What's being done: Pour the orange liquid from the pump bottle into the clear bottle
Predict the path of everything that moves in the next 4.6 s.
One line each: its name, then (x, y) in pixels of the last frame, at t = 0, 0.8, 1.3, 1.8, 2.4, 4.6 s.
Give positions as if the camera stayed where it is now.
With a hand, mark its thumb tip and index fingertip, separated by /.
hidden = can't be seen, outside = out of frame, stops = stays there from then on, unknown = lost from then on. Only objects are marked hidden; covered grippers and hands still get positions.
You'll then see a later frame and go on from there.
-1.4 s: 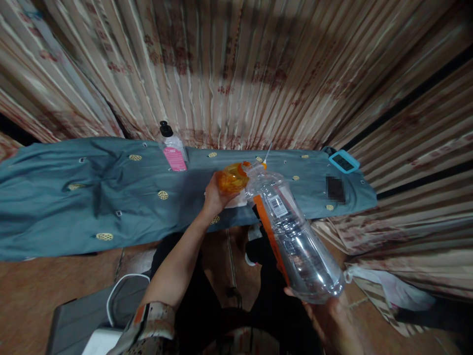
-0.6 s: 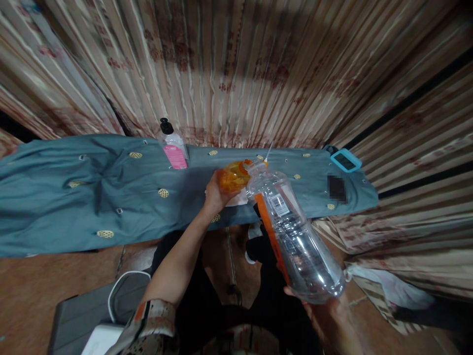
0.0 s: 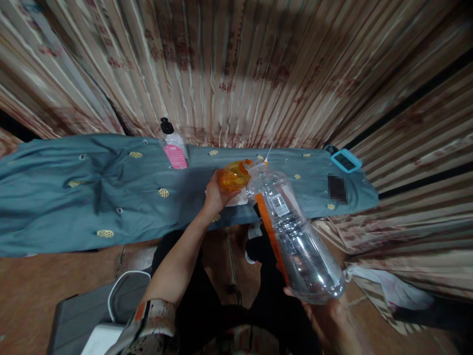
right hand: (330, 295)/(312, 254) (341, 295)/(313, 269) (335, 292)/(308, 271) (333, 295)/(309, 262) (333, 301)/(302, 266) (325, 298)/(299, 263)

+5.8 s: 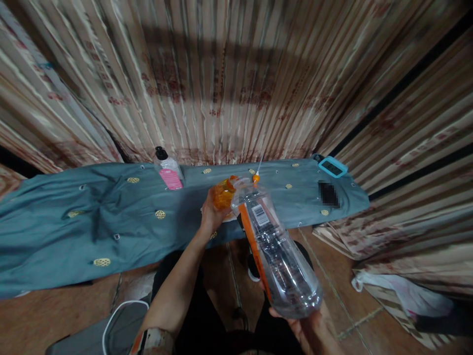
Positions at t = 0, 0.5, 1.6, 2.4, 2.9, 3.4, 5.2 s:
right hand: (312, 309)/(294, 276) (308, 309)/(296, 278) (305, 304)/(293, 274) (301, 304)/(293, 275) stops

